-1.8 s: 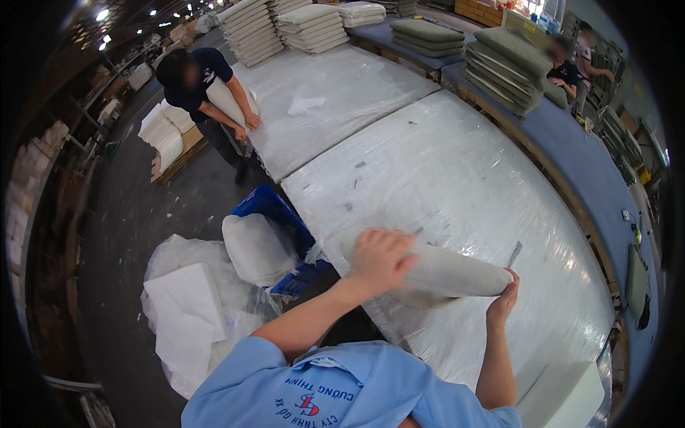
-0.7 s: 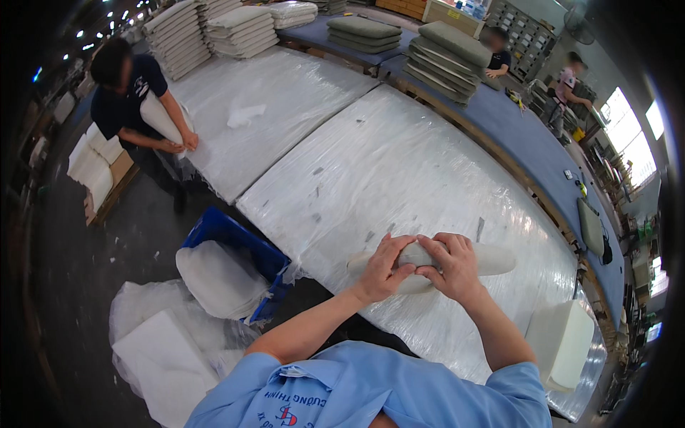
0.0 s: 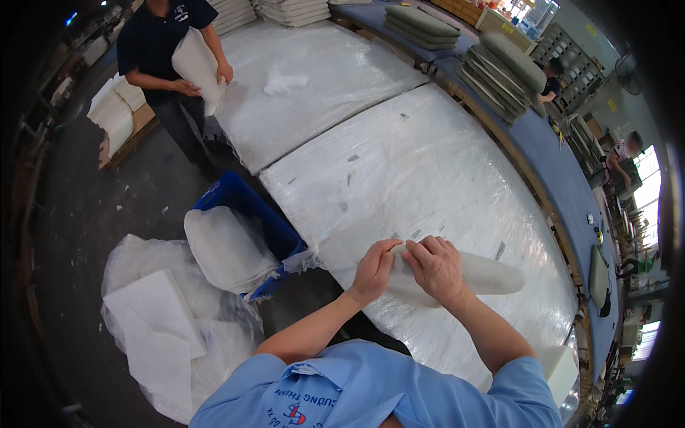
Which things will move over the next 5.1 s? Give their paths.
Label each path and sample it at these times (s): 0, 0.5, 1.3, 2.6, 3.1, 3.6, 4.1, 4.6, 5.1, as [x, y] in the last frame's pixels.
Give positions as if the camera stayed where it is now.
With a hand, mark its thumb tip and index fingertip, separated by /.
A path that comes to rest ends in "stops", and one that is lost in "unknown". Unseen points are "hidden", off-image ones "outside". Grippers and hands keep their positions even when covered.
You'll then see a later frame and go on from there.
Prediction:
light grey fabric-covered cushion: [452, 276] [448, 284] [444, 293] [445, 281] [452, 274] [448, 274] [434, 278] [428, 277] [433, 274]
left hand: [393, 255]/[398, 241] [398, 265]/[398, 245] [399, 266]/[403, 265] [392, 252]/[395, 239] [383, 246]/[392, 247] [400, 265]/[392, 244] [384, 250]/[392, 255] [372, 253]/[388, 265] [357, 252]/[373, 261]
right hand: [407, 257]/[410, 246] [402, 274]/[406, 250] [427, 302]/[435, 267] [402, 272]/[413, 244] [404, 264]/[411, 245] [406, 258]/[413, 249] [409, 259]/[414, 257] [404, 272]/[403, 257] [392, 284]/[400, 254]

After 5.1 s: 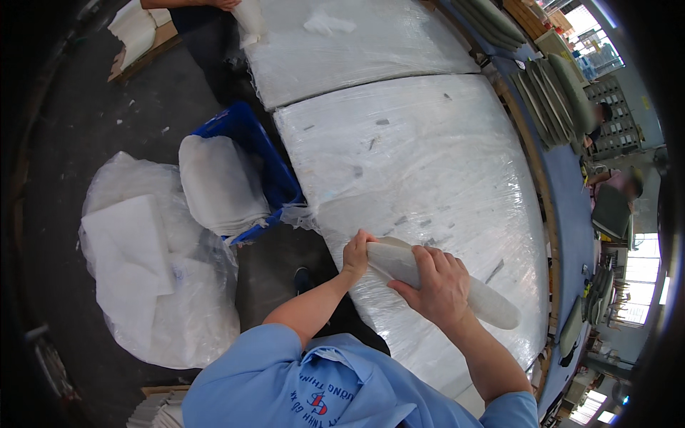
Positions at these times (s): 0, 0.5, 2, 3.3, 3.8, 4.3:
light grey fabric-covered cushion: [439, 280] [447, 272] [453, 282] [435, 258] [430, 257] [436, 258]
left hand: [363, 226]/[376, 240] [406, 205]/[396, 187] [451, 296]/[460, 247] [467, 254]/[474, 198] [495, 226]/[489, 179] [498, 188]/[498, 173]
right hand: [397, 282]/[418, 253] [469, 302]/[499, 294] unknown

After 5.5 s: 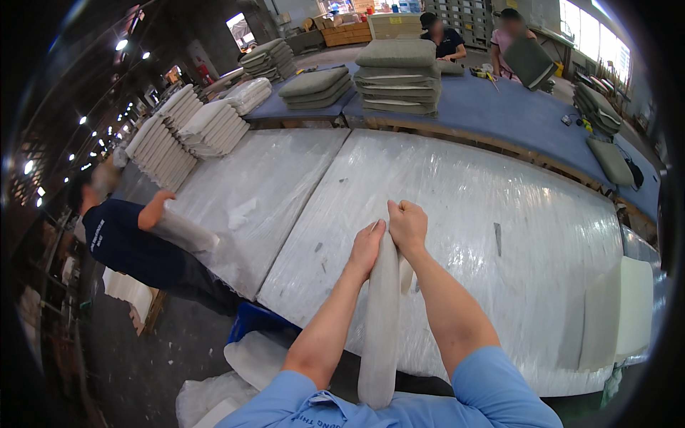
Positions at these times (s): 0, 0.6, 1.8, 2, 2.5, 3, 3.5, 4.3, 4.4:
light grey fabric-covered cushion: [382, 308] [381, 311] [397, 311] [397, 310] [400, 310] [401, 296] [389, 274] [371, 256] [369, 261]
left hand: [381, 218]/[391, 231] [382, 222]/[390, 231] [393, 215]/[401, 233] [395, 212]/[403, 229] [415, 222]/[415, 229] [396, 207]/[399, 216] [366, 196]/[372, 205] [285, 291]/[290, 283] [287, 292]/[292, 283]
right hand: [392, 200]/[396, 217] [383, 199]/[388, 213] [401, 196]/[408, 213] [399, 197]/[406, 214] [400, 200]/[407, 216] [388, 188]/[392, 201] [434, 328]/[437, 338] [466, 206]/[446, 213] [465, 204]/[447, 212]

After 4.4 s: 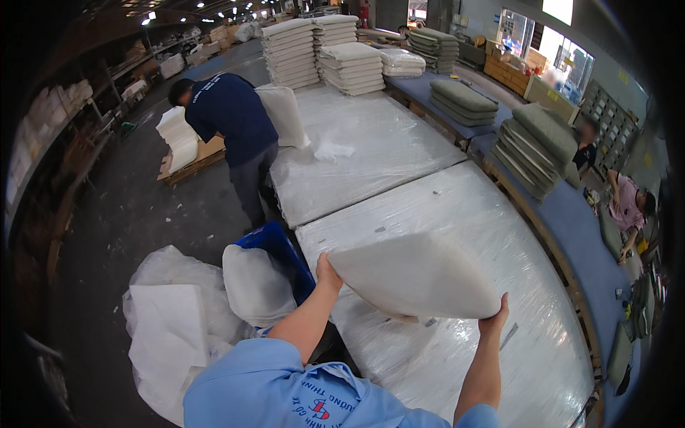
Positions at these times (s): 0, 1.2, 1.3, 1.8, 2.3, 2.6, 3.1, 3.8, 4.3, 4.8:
light grey fabric-covered cushion: [413, 276] [422, 291] [422, 291] [416, 290] [413, 288] [414, 287] [406, 279] stops
left hand: [329, 249]/[338, 245] [412, 327]/[407, 298] [418, 331]/[412, 298] [401, 325]/[404, 295] [396, 285]/[403, 270] [408, 295]/[402, 271] [408, 281]/[400, 250] [412, 248]/[409, 235] [418, 243]/[413, 223] [418, 217]/[424, 204]
right hand: [509, 290]/[492, 286] [441, 318]/[437, 295] [442, 312]/[436, 290] [435, 320]/[427, 299] [439, 293]/[431, 276] [435, 298]/[432, 278] [433, 274]/[428, 258] [432, 260]/[432, 247] [439, 236]/[448, 228] [454, 195]/[447, 210]

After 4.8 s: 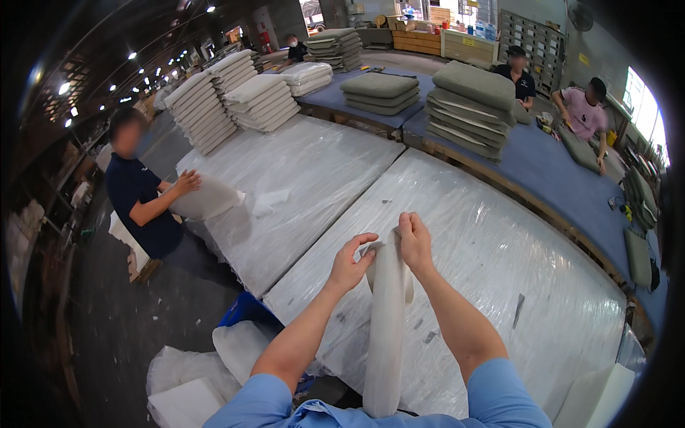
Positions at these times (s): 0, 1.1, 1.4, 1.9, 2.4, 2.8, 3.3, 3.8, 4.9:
light grey fabric-covered cushion: [386, 319] [389, 322] [382, 324] [380, 345] [386, 384] [390, 398] [390, 401] [384, 407] [391, 386]
left hand: [373, 251]/[375, 234] [387, 231]/[397, 242] [379, 243]/[383, 250] [295, 303]/[318, 301] [312, 369]/[322, 364] [343, 395]/[329, 376] [386, 357]/[384, 339] [389, 355]/[388, 346] [383, 341]/[375, 347]
right hand: [403, 211]/[402, 230] [390, 206]/[395, 219] [410, 231]/[413, 240] [458, 324]/[453, 324] [474, 364]/[467, 372] [435, 386]/[445, 373] [427, 338]/[426, 337] [399, 356]/[402, 348] [395, 339]/[399, 342]

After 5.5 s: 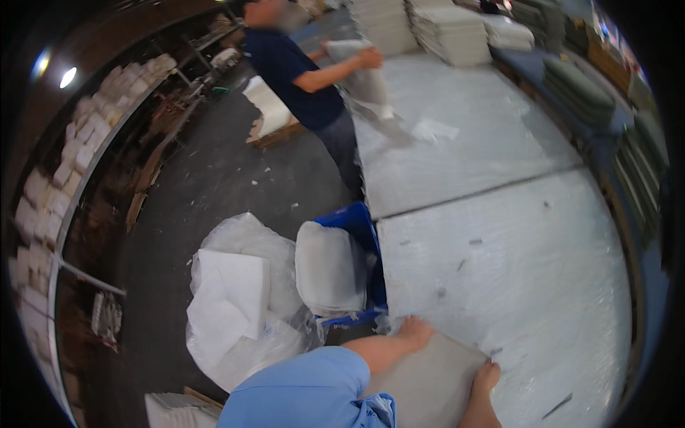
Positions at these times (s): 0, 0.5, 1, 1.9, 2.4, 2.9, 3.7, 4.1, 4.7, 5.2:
light grey fabric-covered cushion: [423, 385] [412, 387] [402, 396] [424, 384] [484, 376] [501, 406] [495, 392] [489, 388] [489, 397] [485, 399]
left hand: [435, 329]/[427, 328] [434, 327]/[426, 326] [416, 327]/[408, 325] [383, 337]/[399, 317] [500, 380]/[516, 330] [522, 401]/[536, 353] [480, 403]/[501, 360] [483, 392]/[498, 351] outside/[476, 402] outside/[468, 403]
right hand: [489, 357]/[489, 364] [490, 354]/[488, 362] [499, 363]/[496, 366] [475, 416]/[481, 406] [488, 395]/[502, 368] [522, 414]/[544, 370] [526, 414]/[534, 372] [511, 409]/[526, 366] outside/[500, 397] outside/[491, 401]

